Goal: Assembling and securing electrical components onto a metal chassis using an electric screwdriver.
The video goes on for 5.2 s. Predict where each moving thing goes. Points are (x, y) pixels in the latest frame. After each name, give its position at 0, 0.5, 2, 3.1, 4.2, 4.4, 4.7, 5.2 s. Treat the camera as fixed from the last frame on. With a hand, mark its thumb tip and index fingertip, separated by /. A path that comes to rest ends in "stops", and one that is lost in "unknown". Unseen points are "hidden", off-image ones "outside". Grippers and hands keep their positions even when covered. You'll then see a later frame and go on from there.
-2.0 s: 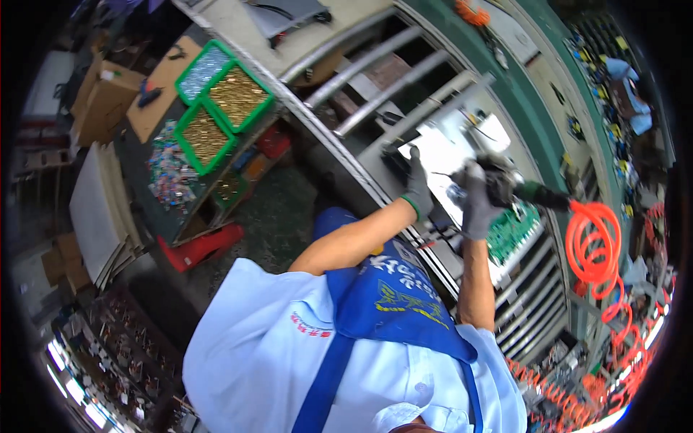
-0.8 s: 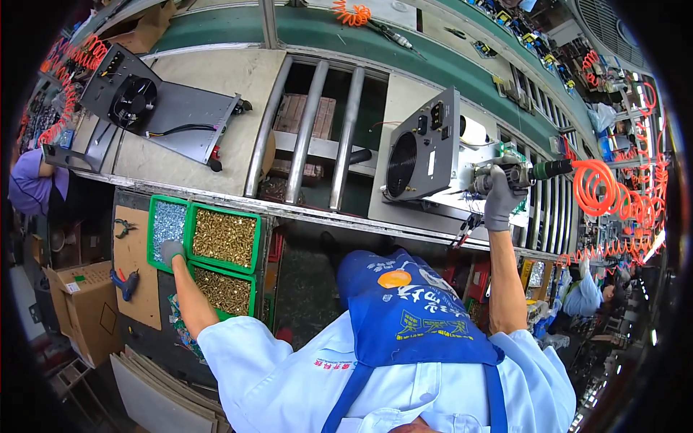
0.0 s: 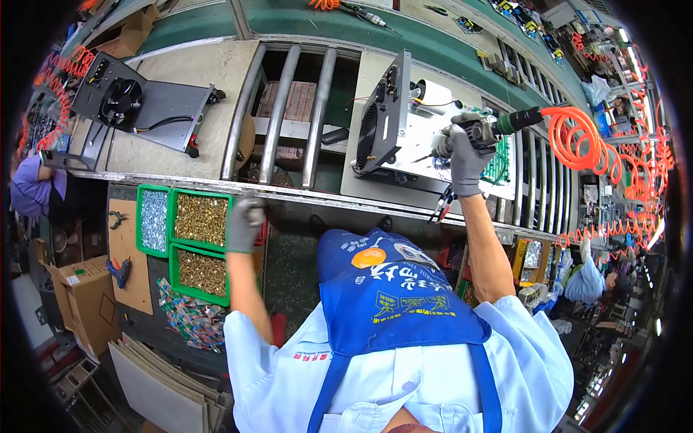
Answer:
pneumatic screwdriver with orange coiled hose: (483, 132) (470, 136) (470, 139) (527, 170) (554, 213) (552, 214) (540, 193) (512, 167)
left hand: (249, 200)/(254, 190) (400, 176)/(405, 177) (396, 169)/(401, 162) (401, 190)/(407, 180) (443, 180)/(450, 187) (441, 179)/(451, 183) (435, 185)/(440, 189) (408, 183)/(412, 183)
right hand: (456, 129)/(466, 117) (441, 138)/(447, 124) (439, 142)/(446, 128) (499, 162)/(509, 148) (533, 198)/(543, 185) (528, 197)/(541, 188) (515, 175)/(528, 169) (487, 158)/(495, 148)

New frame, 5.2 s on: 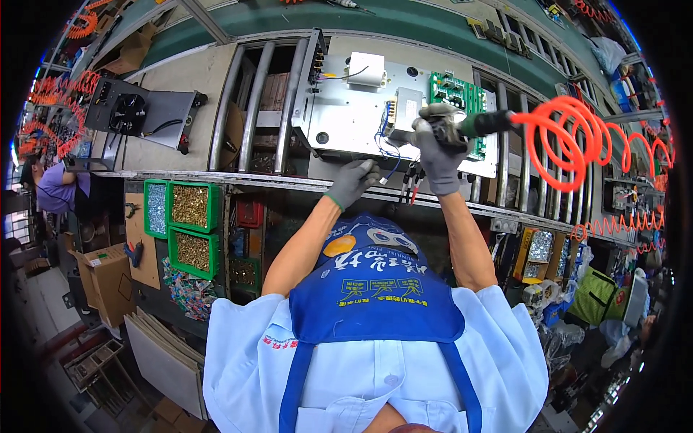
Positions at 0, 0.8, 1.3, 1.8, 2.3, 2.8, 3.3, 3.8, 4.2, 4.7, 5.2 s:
pneumatic screwdriver with orange coiled hose: (455, 130) (448, 127) (445, 116) (491, 171) (478, 217) (502, 227) (492, 240) (499, 238) (495, 247) hidden hidden
metal chassis with green circuit board: (398, 113) (398, 113) (398, 113) (398, 113) (398, 113) (398, 113) (398, 113) (394, 116) (394, 115) (397, 117) (369, 123)
left hand: (367, 163)/(374, 163) (394, 165)/(397, 161) (383, 153)/(395, 153) (357, 166)/(362, 169) (297, 160)/(302, 157) (223, 171)/(234, 172) (297, 161)/(308, 161) (318, 148)/(321, 145) (314, 150)/(325, 142) (306, 162)/(311, 150) (297, 165)/(297, 162)
right hand: (418, 124)/(426, 110) (412, 125)/(420, 111) (412, 116)/(417, 106) (450, 161)/(462, 146) (463, 217)/(470, 218) (491, 221)/(494, 225) (484, 238)/(484, 238) (496, 233)/(492, 236) (496, 239)/(493, 241) (476, 206)/(479, 205) (468, 119)/(468, 121)

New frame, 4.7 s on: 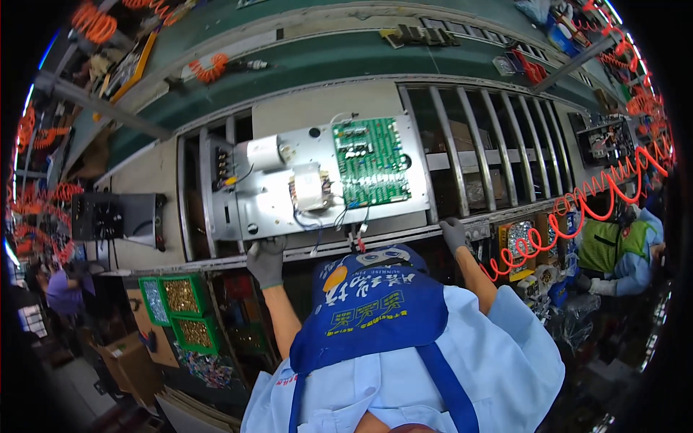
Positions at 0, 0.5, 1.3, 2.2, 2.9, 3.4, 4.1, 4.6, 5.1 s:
metal chassis with green circuit board: (316, 182) (302, 188) (319, 178) (319, 178) (319, 178) (319, 178) (319, 178) (319, 178) (316, 192)
left hand: (256, 245)/(257, 232) (253, 245)/(254, 241) (236, 204)/(225, 200) (427, 150)/(419, 144) (397, 153)/(392, 144) (400, 165)/(397, 158) (402, 148)/(399, 142) (374, 199)/(371, 179) (215, 213)/(212, 218)
right hand: (443, 222)/(447, 219) (407, 140)/(410, 140) (444, 105)/(437, 99) (430, 136)/(423, 135) (410, 155)/(406, 158) (390, 166)/(380, 167) (388, 162)/(379, 165) (422, 107)/(414, 108) (319, 109)/(323, 115)

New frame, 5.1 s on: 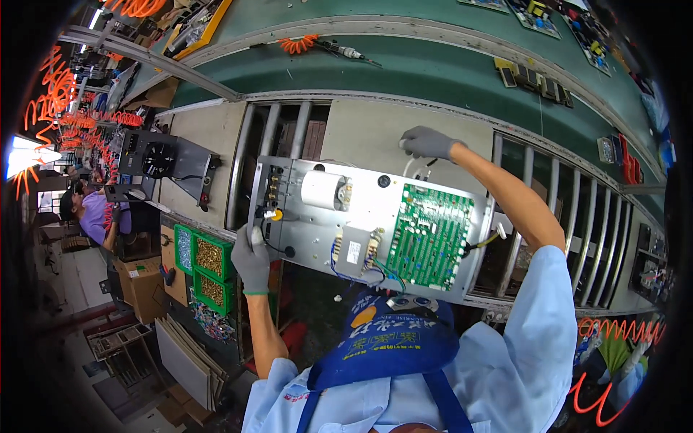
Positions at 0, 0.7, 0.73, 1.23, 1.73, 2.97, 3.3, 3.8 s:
metal chassis with green circuit board: (366, 227) (361, 230) (361, 231) (365, 228) (367, 227) (368, 217) (368, 214) (372, 211)
left hand: (255, 230)/(252, 227) (255, 236)/(252, 233) (255, 236)/(252, 233) (255, 232)/(251, 230) (257, 229)/(251, 225) (256, 221)/(252, 220) (257, 217)/(252, 218) (261, 214)/(254, 216)
right hand: (400, 142)/(402, 146) (333, 156)/(337, 161) (332, 152)/(334, 158) (306, 32)/(293, 36) (347, 119)/(342, 118) (365, 181)/(383, 176) (354, 175)/(376, 172) (380, 174)/(387, 164)

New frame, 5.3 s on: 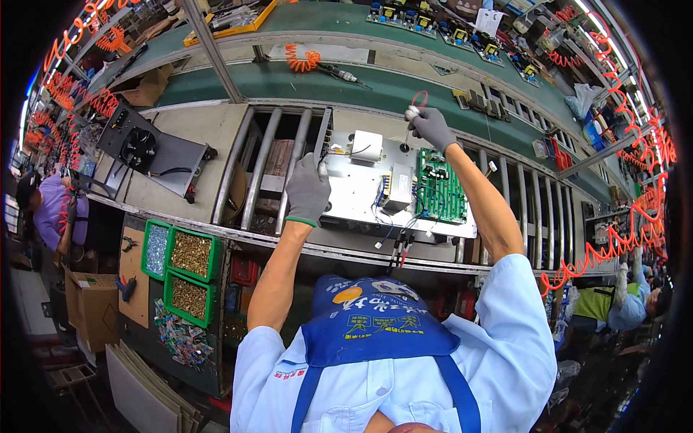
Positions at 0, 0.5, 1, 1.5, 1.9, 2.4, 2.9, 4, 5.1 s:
metal chassis with green circuit board: (394, 186) (397, 188) (387, 191) (396, 164) (414, 164) (467, 177) (541, 198) (572, 212) (572, 212)
gray metal chassis with fan and black cable: (157, 154) (157, 154) (157, 154) (157, 154) (157, 154) (157, 154) (157, 154) (157, 154) (178, 153)
beige pallet board: (390, 182) (390, 182) (390, 182) (390, 182) (390, 182) (390, 182) (518, 221) (554, 216) (554, 216)
beige pallet board: (182, 160) (182, 160) (182, 160) (182, 160) (182, 160) (182, 160) (182, 160) (182, 160) (205, 164)
left hand: (323, 165)/(310, 158) (322, 172)/(313, 159) (315, 177)/(310, 165) (295, 148)/(295, 139) (295, 137)/(294, 133) (432, 163)/(424, 151) (530, 239)/(533, 222) (263, 211)/(257, 212) (232, 206)/(219, 195)
right hand: (406, 117)/(406, 124) (343, 270)/(328, 246) (444, 227)/(432, 231) (435, 200)/(425, 203) (429, 199)/(420, 203) (499, 222)/(492, 221) (478, 272)/(475, 270) (407, 236)/(402, 237) (376, 247)/(376, 249)

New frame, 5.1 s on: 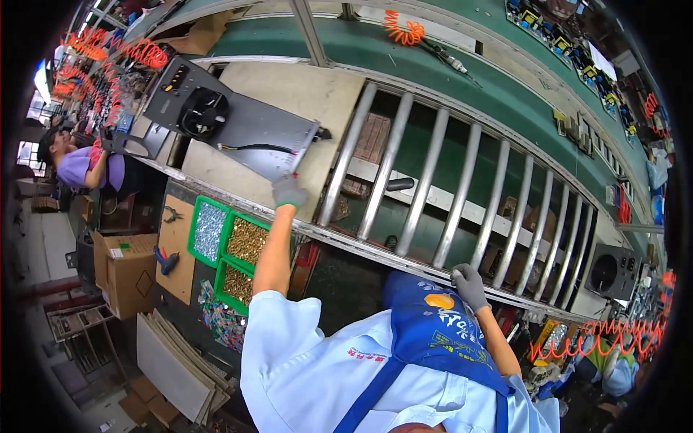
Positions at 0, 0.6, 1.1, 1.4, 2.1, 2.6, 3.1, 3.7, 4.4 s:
gray metal chassis with fan and black cable: (238, 124) (338, 159) (435, 194) (490, 215) (509, 223) (524, 269) (534, 295) (555, 292) (538, 293)
beige pallet board: (271, 135) (347, 154) (418, 180) (456, 190) stops
left hand: (301, 191)/(286, 174) (415, 234)/(408, 227) (460, 236)/(443, 227) (454, 220)/(447, 217) (420, 213)/(413, 208) (421, 200)/(415, 199) (433, 176)/(427, 155) (502, 256)/(491, 263) (502, 254)/(491, 257)
right hand: (456, 272)/(454, 272) (455, 269)/(453, 267) (488, 266)/(488, 263) (505, 263)/(506, 261) (513, 265)/(523, 262) (537, 275)/(537, 273) (539, 271)/(538, 274) (529, 278)/(529, 281) (530, 277)/(528, 280)

